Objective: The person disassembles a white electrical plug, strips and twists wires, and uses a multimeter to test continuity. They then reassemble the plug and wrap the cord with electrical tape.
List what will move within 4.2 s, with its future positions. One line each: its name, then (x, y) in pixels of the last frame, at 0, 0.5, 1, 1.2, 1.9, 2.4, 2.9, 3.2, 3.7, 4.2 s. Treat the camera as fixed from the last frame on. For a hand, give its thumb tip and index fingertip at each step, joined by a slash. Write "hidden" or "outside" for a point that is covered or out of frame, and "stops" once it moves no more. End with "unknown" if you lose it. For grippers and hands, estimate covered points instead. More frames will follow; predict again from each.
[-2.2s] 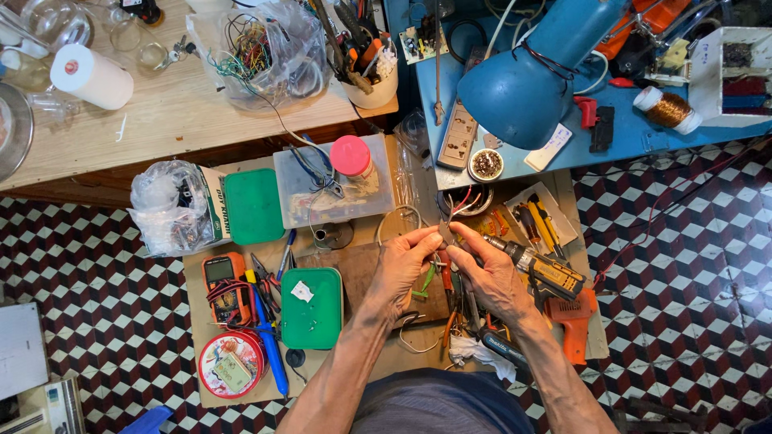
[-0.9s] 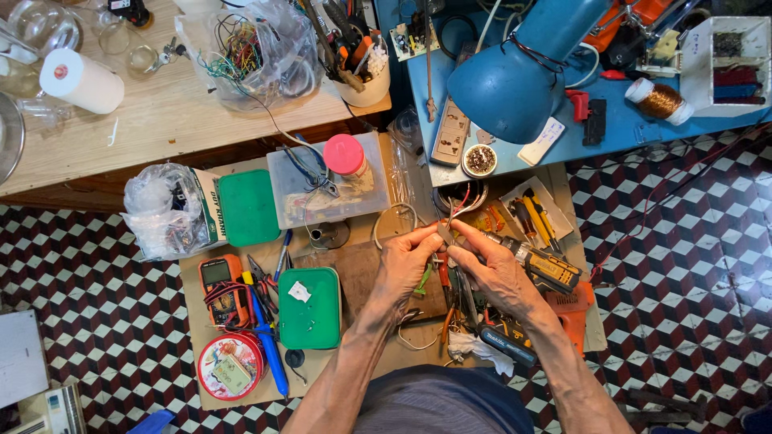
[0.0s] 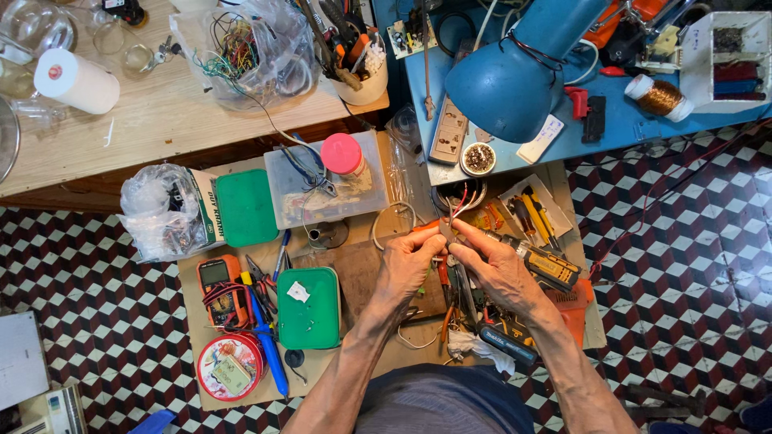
black cord with red and white wires: (444, 234) (451, 237) (447, 237) (448, 237) (453, 237) (453, 238) (428, 236) (424, 231) (438, 236) (438, 235)
green-handled knife: (458, 250) (463, 246) (460, 250) (461, 249) (465, 245) (464, 246) (466, 303) (427, 293) stops
left hand: (443, 237)/(451, 231) (446, 243)/(450, 233) (444, 242)/(452, 239) (446, 242)/(450, 236) (449, 246)/(452, 233) (449, 249)/(452, 234) (422, 244)/(430, 230) (416, 249)/(421, 232) (435, 233)/(443, 233) (438, 224)/(441, 222)
right hand: (456, 251)/(453, 219) (461, 244)/(451, 224) (458, 250)/(455, 223) (458, 247)/(455, 223) (464, 243)/(456, 226) (463, 240)/(452, 230) (453, 262)/(448, 252) (473, 218)/(455, 212) (449, 234)/(449, 227) (439, 248)/(445, 253)

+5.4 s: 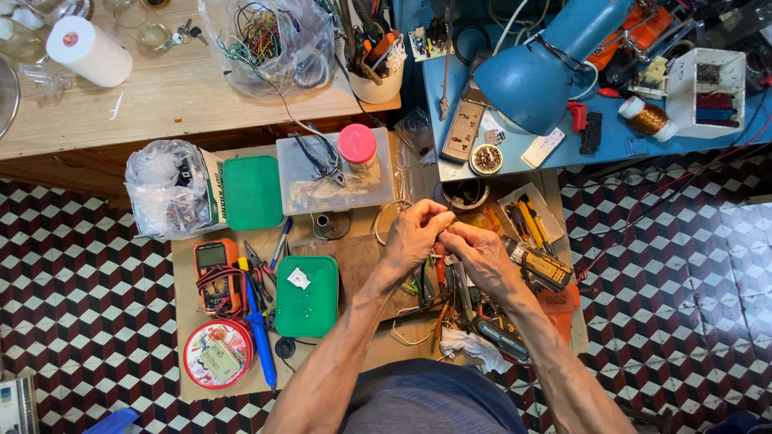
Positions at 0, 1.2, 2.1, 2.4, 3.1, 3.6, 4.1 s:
black cord with red and white wires: (443, 228) (454, 231) (437, 238) (449, 247) (375, 261) (390, 252) (424, 258)
green-handled knife: (425, 286) (425, 286) (425, 286) (425, 286) (427, 263) (471, 278) (442, 287)
left hand: (448, 214)/(449, 218) (448, 237)/(454, 229) (435, 233)/(441, 229) (439, 251)/(448, 251) (378, 264)/(376, 244) (389, 255)/(393, 247) (423, 265)/(429, 258)
right hand: (446, 237)/(442, 249) (492, 217)/(478, 211) (433, 269)/(440, 266) (463, 239)/(456, 225) (421, 272)/(433, 255) (453, 290)/(452, 261) (440, 292)/(440, 253)

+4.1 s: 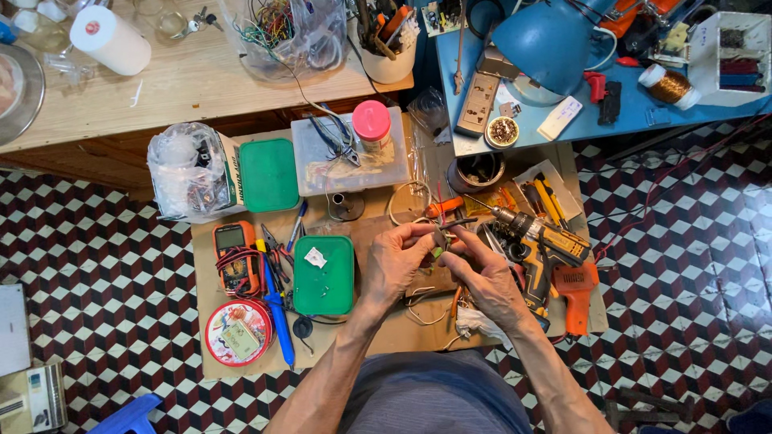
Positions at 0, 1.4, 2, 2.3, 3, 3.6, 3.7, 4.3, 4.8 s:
black cord with red and white wires: (432, 229) (447, 219) (417, 238) (425, 241) (415, 237) (400, 245) (400, 244) (406, 241) (427, 253)
green-handled knife: (451, 252) (461, 241) (496, 275) (463, 279) (463, 308) (478, 269) (480, 279) (468, 281) (456, 264)
left hand: (431, 234)/(436, 230) (446, 227)/(449, 224) (412, 244)/(421, 235) (418, 253)/(427, 243) (406, 237)/(409, 231) (394, 243)/(403, 246) (396, 242)/(405, 245) (407, 238)/(411, 237) (427, 253)/(430, 247)
right hand: (449, 260)/(447, 225) (454, 239)/(458, 218) (483, 236)/(487, 227) (440, 230)/(437, 232) (448, 255)/(444, 256) (480, 228)/(464, 227) (466, 236)/(454, 240) (444, 251)/(453, 247) (447, 246)/(441, 242)

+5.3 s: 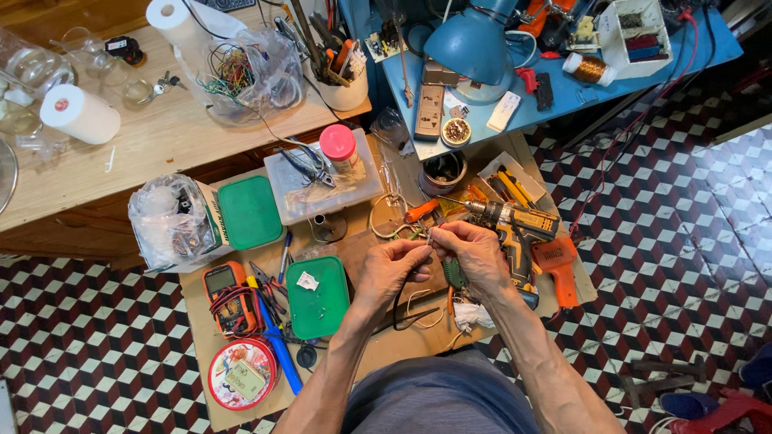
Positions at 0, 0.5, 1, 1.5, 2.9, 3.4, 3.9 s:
black cord with red and white wires: (422, 246) (423, 243) (470, 198) (484, 163) (382, 249) (409, 216) (414, 229)
left hand: (424, 249)/(429, 247) (425, 247)/(425, 247) (472, 198)/(475, 199) (480, 164)/(486, 173) (381, 247)/(380, 243) (411, 213)/(408, 207) (415, 207)/(419, 207)
right hand: (439, 232)/(435, 232) (449, 222)/(446, 227) (486, 187)/(481, 196) (505, 161)/(500, 148) (654, 45)/(650, 57) (492, 136)/(492, 142) (521, 231)/(529, 245)

